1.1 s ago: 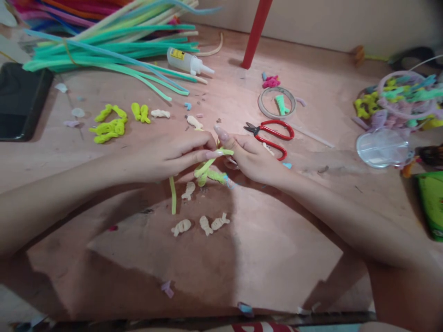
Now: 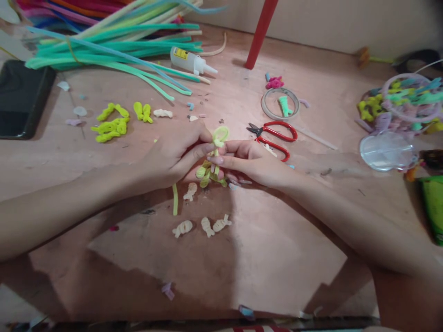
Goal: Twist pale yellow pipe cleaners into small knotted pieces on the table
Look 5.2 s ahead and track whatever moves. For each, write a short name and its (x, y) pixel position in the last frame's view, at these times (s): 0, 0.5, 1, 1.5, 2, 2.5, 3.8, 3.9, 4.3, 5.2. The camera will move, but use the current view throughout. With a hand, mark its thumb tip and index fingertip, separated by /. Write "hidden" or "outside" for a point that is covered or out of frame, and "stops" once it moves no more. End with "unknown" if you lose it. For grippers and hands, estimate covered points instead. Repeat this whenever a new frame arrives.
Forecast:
pale yellow pipe cleaner: (219, 143) (218, 141) (218, 142) (220, 146) (224, 159) (221, 158) (219, 159) (219, 158) (219, 156) (219, 147)
left hand: (218, 145)/(207, 154) (222, 142)/(207, 152) (223, 143)/(202, 157) (228, 148)/(206, 160) (222, 161)/(212, 171) (241, 169)/(223, 170) unknown
right hand: (201, 164)/(217, 164) (212, 161)/(224, 164) (212, 166)/(225, 167) (216, 176)/(228, 171) (204, 161)/(226, 170) (205, 150)/(232, 169) (210, 147)/(231, 168) (211, 149)/(226, 170) (214, 136)/(231, 164) (219, 126)/(226, 165)

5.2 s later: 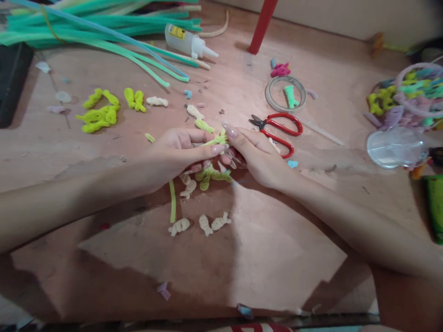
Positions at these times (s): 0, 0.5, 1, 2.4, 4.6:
left hand: (242, 153)/(224, 161) (231, 154)/(214, 130) (232, 155)/(218, 142) (233, 129)/(214, 152) unknown
right hand: (220, 115)/(227, 160) (210, 122)/(229, 162) (210, 133)/(229, 163) (217, 111)/(224, 152) (208, 142)/(214, 154)

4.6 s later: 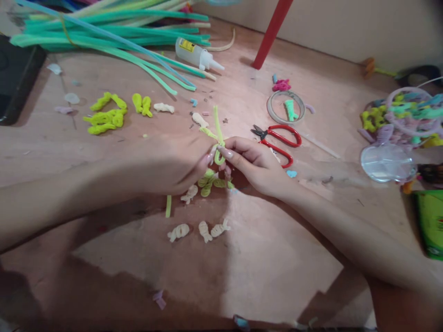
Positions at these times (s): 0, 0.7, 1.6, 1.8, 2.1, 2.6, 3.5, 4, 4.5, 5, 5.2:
pale yellow pipe cleaner: (219, 149) (216, 158) (223, 142) (220, 142) (216, 142) (222, 139) (220, 148) (220, 148) (219, 152) (219, 150) (219, 146)
right hand: (213, 150)/(217, 161) (209, 158)/(216, 169) (208, 157)/(216, 163) (204, 160)/(215, 163) (204, 154)/(218, 164) (220, 140)/(222, 151) (214, 140)/(216, 126) (215, 136)/(233, 162) (216, 139)/(235, 164) (221, 130)/(229, 160) (221, 130)/(232, 156)

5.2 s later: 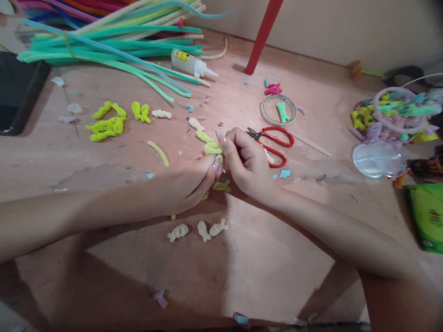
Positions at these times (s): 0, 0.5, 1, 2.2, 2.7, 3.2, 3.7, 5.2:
pale yellow pipe cleaner: (213, 148) (213, 152) (209, 155) (204, 158) (207, 158) (209, 157) (210, 157) (211, 149)
right hand: (214, 134)/(226, 158) (216, 142)/(228, 163) (208, 161)/(213, 168) (204, 163)/(214, 173) (198, 163)/(206, 169) (202, 157)/(205, 167) (199, 158)/(208, 167) (215, 135)/(215, 166)

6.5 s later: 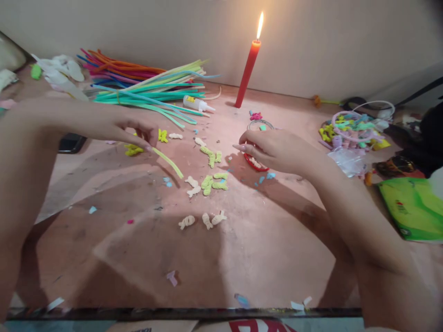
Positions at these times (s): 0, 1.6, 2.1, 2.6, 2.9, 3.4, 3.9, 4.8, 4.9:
pale yellow pipe cleaner: (168, 161) (220, 136) (209, 136) (204, 141) (205, 140) (208, 144) (207, 144) (206, 151) (205, 151)
left hand: (169, 130)/(169, 122) (212, 132)/(209, 144) (216, 137)/(213, 155) (210, 131)/(209, 144) (209, 127)/(208, 141) (217, 135)/(207, 144) (219, 135)/(201, 149) (221, 137)/(201, 154) (221, 139)/(203, 155)
right hand: (235, 148)/(242, 152) (214, 128)/(216, 128) (210, 138)/(213, 134) (210, 142)/(209, 146) (210, 136)/(209, 143) (209, 143)/(213, 149) (205, 143)/(215, 158) (206, 157)/(216, 168) (206, 158)/(216, 169)

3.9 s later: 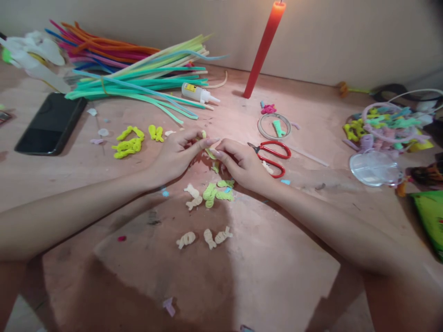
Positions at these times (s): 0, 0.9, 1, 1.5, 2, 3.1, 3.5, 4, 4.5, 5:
pale yellow pipe cleaner: (210, 149) (208, 158) (207, 158) (208, 156) (213, 149) (208, 149) (212, 151) (214, 155) (213, 163) (218, 156)
left hand: (225, 137)/(202, 152) (227, 141)/(202, 158) (227, 143)/(204, 160) (221, 145)/(200, 160) (206, 125)/(212, 123) (222, 155)/(216, 128) (221, 144)/(224, 151) (225, 151)/(216, 162) (230, 153)/(206, 173) (223, 151)/(215, 159)
right hand: (207, 148)/(218, 164) (208, 165)/(220, 176) (208, 165)/(220, 177) (199, 163)/(207, 172) (207, 161)/(217, 170) (204, 166)/(213, 181) (206, 160)/(214, 178) (206, 163)/(219, 175) (207, 162)/(209, 179) (212, 156)/(224, 172)

